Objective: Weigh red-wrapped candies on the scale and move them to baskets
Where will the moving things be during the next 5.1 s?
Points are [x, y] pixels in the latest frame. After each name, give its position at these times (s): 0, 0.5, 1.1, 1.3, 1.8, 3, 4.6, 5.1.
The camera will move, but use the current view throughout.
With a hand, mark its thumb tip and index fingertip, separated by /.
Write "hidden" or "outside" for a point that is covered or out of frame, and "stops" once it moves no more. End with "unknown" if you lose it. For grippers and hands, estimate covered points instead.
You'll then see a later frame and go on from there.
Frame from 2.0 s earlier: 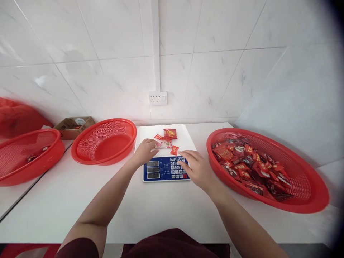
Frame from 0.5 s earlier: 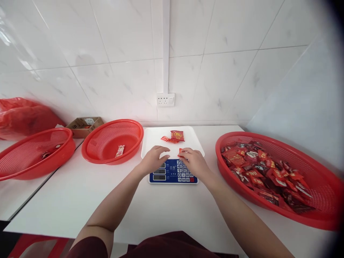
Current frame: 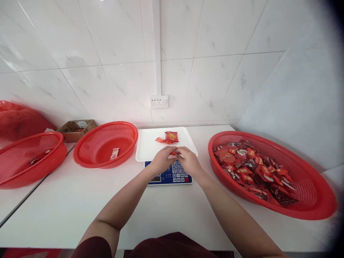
small red candy: [174, 153] [134, 140] hidden hidden hidden hidden hidden [116, 160]
small red candy: [160, 140] [160, 140] [160, 140] [160, 140] [146, 137] hidden hidden [95, 159]
small dark red candy: [168, 142] [168, 142] [168, 142] [168, 142] [168, 142] [132, 138] hidden hidden
red packet with yellow print: [171, 136] [171, 136] [171, 136] [171, 136] [171, 136] [171, 136] [117, 150] [105, 155]
left hand: [175, 158]/[179, 149] [131, 140]/[135, 138] [141, 145]/[143, 143] [155, 143]/[161, 138] [146, 140]/[148, 133] [132, 140]/[133, 134] [122, 143]/[115, 135] unknown
right hand: [178, 154]/[173, 154] [179, 159]/[175, 156] [188, 167]/[183, 165] [180, 178]/[174, 176] [173, 207]/[168, 208] [173, 205]/[169, 205] [174, 206]/[169, 206] [227, 185]/[218, 181]

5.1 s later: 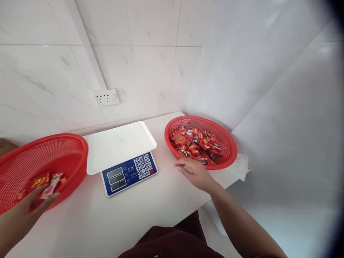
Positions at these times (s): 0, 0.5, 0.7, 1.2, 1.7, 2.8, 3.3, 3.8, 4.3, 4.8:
square red packet: [181, 140] [181, 140] [181, 140] [179, 139] [174, 131] [119, 143] stops
maroon candy packet: hidden hidden hidden [183, 140] [180, 126] [136, 147] stops
right hand: [179, 167]/[173, 166] [184, 154]/[177, 145] [189, 145]/[187, 140] [180, 144]/[180, 142] [174, 129]/[175, 127] [142, 138]/[139, 133] unknown

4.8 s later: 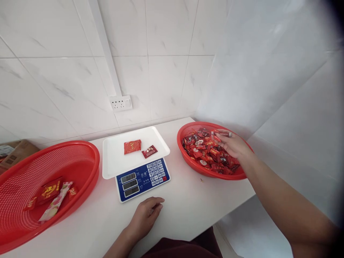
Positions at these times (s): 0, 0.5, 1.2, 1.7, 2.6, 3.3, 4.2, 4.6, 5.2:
dark red packet with white lettering: hidden [167, 178] [152, 218] [135, 212] [148, 209] [158, 210] [131, 162] stops
small orange-red candy: hidden [154, 168] [145, 164] [140, 161] [141, 156] stops
small orange-red candy: hidden hidden [148, 206] [146, 190] [143, 164] [128, 156] stops
small red and gold candy: hidden hidden hidden hidden hidden hidden hidden [151, 217] [159, 210]
left hand: [162, 205]/[165, 202] [144, 168]/[160, 166] [145, 192]/[156, 197] [131, 194]/[141, 195] [150, 209]/[149, 193] [160, 213]/[155, 211] [125, 163]/[120, 163] [155, 220]/[152, 190] [162, 216]/[161, 203]
right hand: [215, 134]/[218, 131] [162, 179]/[152, 173] [149, 209]/[144, 214] [143, 173]/[133, 165] [145, 168]/[142, 163] [160, 205]/[169, 210] [168, 196]/[164, 189] [162, 210]/[156, 202] [160, 209]/[161, 210]

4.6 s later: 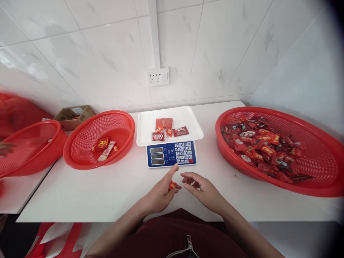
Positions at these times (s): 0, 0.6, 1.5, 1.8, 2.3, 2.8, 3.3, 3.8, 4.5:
small red and gold candy: [174, 186] [182, 183] [166, 125] [161, 130] stops
left hand: [175, 190]/[177, 165] [183, 189]/[184, 179] [166, 126]/[167, 120] [164, 145]/[166, 146] [186, 185]/[186, 193] [181, 186]/[180, 194] [172, 177]/[175, 177] [163, 132]/[172, 126] [161, 126]/[164, 125]
right hand: [184, 184]/[179, 176] [182, 183]/[183, 184] [193, 179]/[188, 179] [194, 180]/[190, 179] [183, 181]/[178, 181] [178, 182]/[173, 182] [234, 154]/[229, 149] [232, 161]/[226, 155] [234, 166]/[227, 159]

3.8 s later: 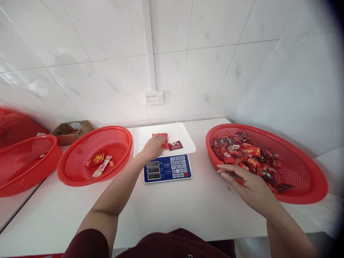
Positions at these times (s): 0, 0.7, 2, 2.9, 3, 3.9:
left hand: [160, 147]/[168, 140] [158, 140]/[161, 140] [169, 156]/[166, 157] [185, 213]/[187, 214] [184, 213]/[187, 213] [177, 201]/[179, 202]
right hand: [221, 173]/[217, 167] [223, 177]/[218, 171] [238, 164]/[232, 159] [239, 147]/[242, 140] [241, 148]/[243, 142] [265, 149]/[261, 145]

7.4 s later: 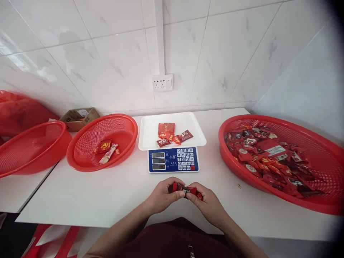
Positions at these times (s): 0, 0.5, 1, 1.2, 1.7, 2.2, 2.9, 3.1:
left hand: [186, 192]/[183, 189] [187, 198]/[185, 203] [187, 197]/[187, 202] [184, 191]/[183, 202] [184, 190]/[185, 202] [189, 197]/[189, 203] [188, 194]/[188, 202] [187, 193]/[187, 200]
right hand: [185, 191]/[186, 194] [185, 195]/[188, 206] [185, 194]/[192, 206] [185, 192]/[193, 204] [186, 194]/[188, 205] [186, 192]/[188, 206] [186, 192]/[186, 203] [185, 190]/[187, 202]

